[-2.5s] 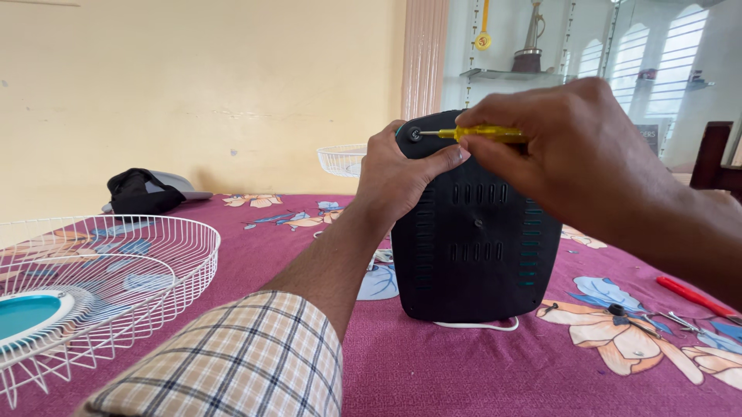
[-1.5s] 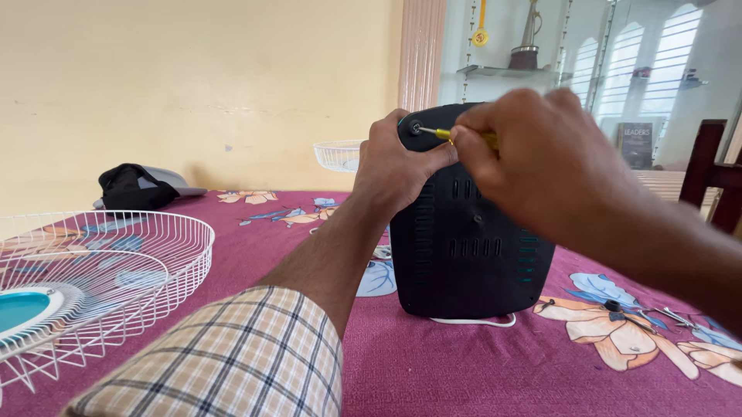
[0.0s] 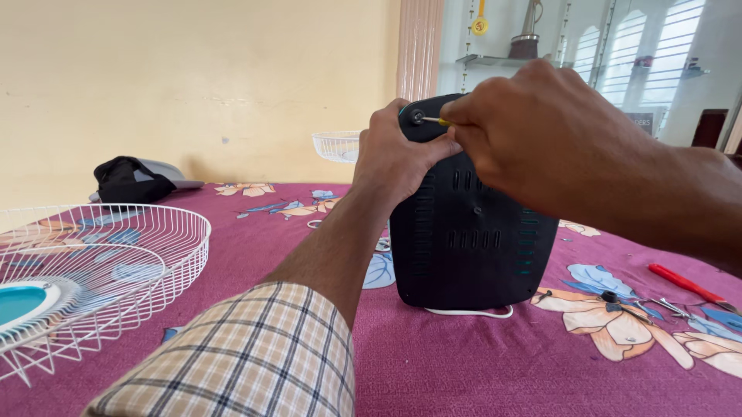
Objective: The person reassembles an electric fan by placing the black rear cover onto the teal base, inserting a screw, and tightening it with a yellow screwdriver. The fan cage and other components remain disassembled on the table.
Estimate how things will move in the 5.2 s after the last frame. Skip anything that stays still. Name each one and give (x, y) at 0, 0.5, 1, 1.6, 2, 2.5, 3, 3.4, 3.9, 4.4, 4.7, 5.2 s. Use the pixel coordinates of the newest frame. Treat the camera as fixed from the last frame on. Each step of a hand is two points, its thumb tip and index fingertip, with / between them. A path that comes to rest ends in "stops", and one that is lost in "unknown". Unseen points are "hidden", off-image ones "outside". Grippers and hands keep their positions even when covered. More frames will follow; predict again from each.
yellow screwdriver: (444, 122) (447, 123) (450, 132) (494, 143) (506, 128) (489, 132) (488, 111) (476, 105) (455, 114) (465, 126) (456, 125) (462, 138)
right hand: (465, 128)/(455, 130) (455, 122)/(444, 136) (468, 120)/(443, 137) (498, 128)/(494, 141) (495, 135)/(485, 122) (480, 138)/(470, 116) (479, 122)/(470, 106) (493, 113)/(482, 102) (479, 108)/(467, 105) (469, 115)/(464, 137) (473, 121)/(470, 130) (470, 122)/(446, 148)

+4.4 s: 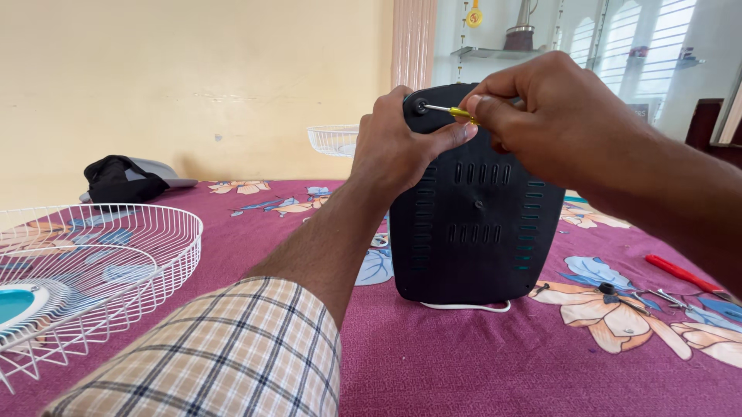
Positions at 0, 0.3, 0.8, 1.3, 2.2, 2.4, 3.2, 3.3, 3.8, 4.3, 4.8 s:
yellow screwdriver: (461, 114) (452, 112) (459, 125) (475, 130) (502, 115) (503, 108) (463, 110) (461, 110) (459, 114) (470, 128) (463, 132)
left hand: (473, 135)/(429, 121) (473, 136)/(431, 121) (466, 141)/(429, 115) (472, 143)/(431, 123) (469, 135)/(428, 121) (468, 134)/(429, 121) (472, 133)/(427, 120) (472, 134)/(426, 122) (475, 136)/(428, 122) (467, 135)/(428, 119) (459, 138)/(409, 117)
right hand: (466, 101)/(461, 125) (469, 107)/(466, 118) (467, 109)/(443, 137) (491, 112)/(479, 135) (496, 121)/(486, 106) (498, 113)/(490, 98) (483, 113)/(477, 111) (485, 113)/(478, 113) (475, 106)/(471, 138) (486, 112)/(466, 145) (479, 121)/(473, 163)

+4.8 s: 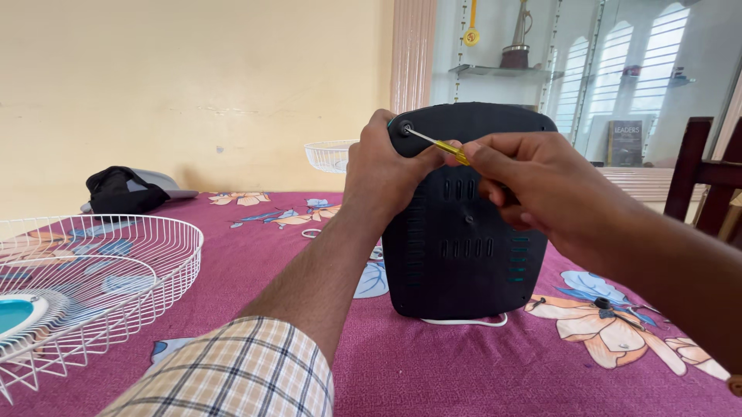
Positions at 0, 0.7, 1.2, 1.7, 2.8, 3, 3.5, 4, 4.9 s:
yellow screwdriver: (457, 152) (519, 226) (519, 241) (544, 260) (474, 324) (482, 337) (492, 336) stops
left hand: (453, 156)/(405, 135) (423, 116)/(403, 144) (427, 121)/(402, 145) (420, 122)/(399, 140) (430, 232)/(409, 240) (431, 234)/(406, 240) (379, 182)/(362, 209) (454, 207)/(444, 204) (651, 284)/(650, 272)
right hand: (472, 143)/(466, 181) (543, 236)/(526, 241) (546, 257)/(528, 252) (563, 277)/(552, 263) (488, 339)/(481, 320) (492, 346)/(482, 333) (538, 323)/(522, 317) (578, 283)/(569, 284) (668, 290)/(659, 279)

